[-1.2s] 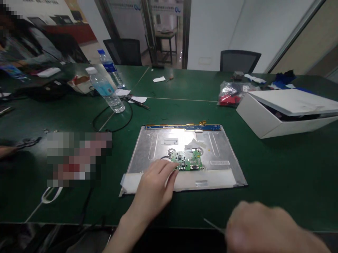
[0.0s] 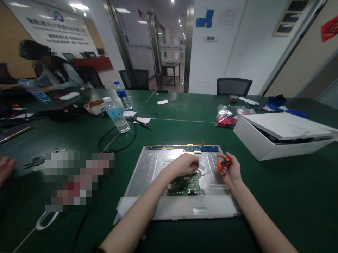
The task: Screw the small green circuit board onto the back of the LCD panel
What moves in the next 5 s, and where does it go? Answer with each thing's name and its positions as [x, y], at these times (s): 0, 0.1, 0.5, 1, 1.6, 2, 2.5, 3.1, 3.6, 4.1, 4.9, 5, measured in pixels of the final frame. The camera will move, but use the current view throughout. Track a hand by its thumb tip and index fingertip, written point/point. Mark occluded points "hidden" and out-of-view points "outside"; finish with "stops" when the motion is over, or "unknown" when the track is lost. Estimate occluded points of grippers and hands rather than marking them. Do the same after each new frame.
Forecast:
orange and black screwdriver: [221, 165] [221, 165] [219, 166] [220, 164] [220, 164] [220, 164] [220, 162] [218, 147] [204, 154] [203, 155] stops
left hand: [194, 168]/[196, 171] [195, 168]/[197, 171] [194, 172]/[196, 171] [198, 177]/[197, 175] [196, 175]/[197, 175] stops
right hand: [225, 153]/[219, 157] [225, 152]/[219, 157] [223, 152]/[217, 158] [225, 152]/[219, 157] [225, 152]/[219, 157] [225, 152]/[219, 157] [226, 151]/[220, 156] [212, 153]/[213, 148] [203, 162]/[199, 155] stops

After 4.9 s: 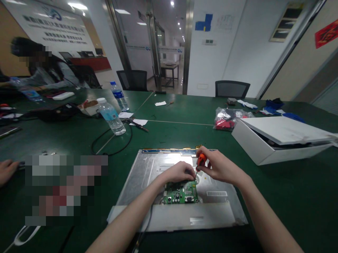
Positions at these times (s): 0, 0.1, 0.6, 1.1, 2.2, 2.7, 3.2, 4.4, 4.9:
right hand: [200, 169]/[196, 160] [200, 168]/[196, 160] [200, 169]/[198, 166] [200, 168]/[199, 163] [201, 171]/[196, 164] [200, 171]/[198, 167] [201, 171]/[198, 167] stops

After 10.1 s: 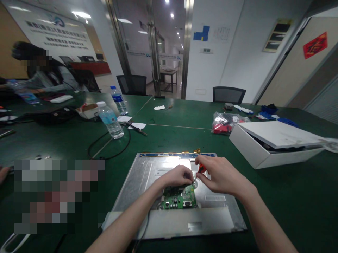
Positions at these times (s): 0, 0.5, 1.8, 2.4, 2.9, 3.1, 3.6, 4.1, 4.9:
right hand: [200, 174]/[197, 168] [198, 173]/[197, 168] [202, 174]/[198, 169] [198, 172]/[197, 168] [199, 171]/[200, 168] [200, 174]/[200, 171] [198, 172]/[197, 166] [200, 173]/[197, 168] [196, 168]/[200, 168]

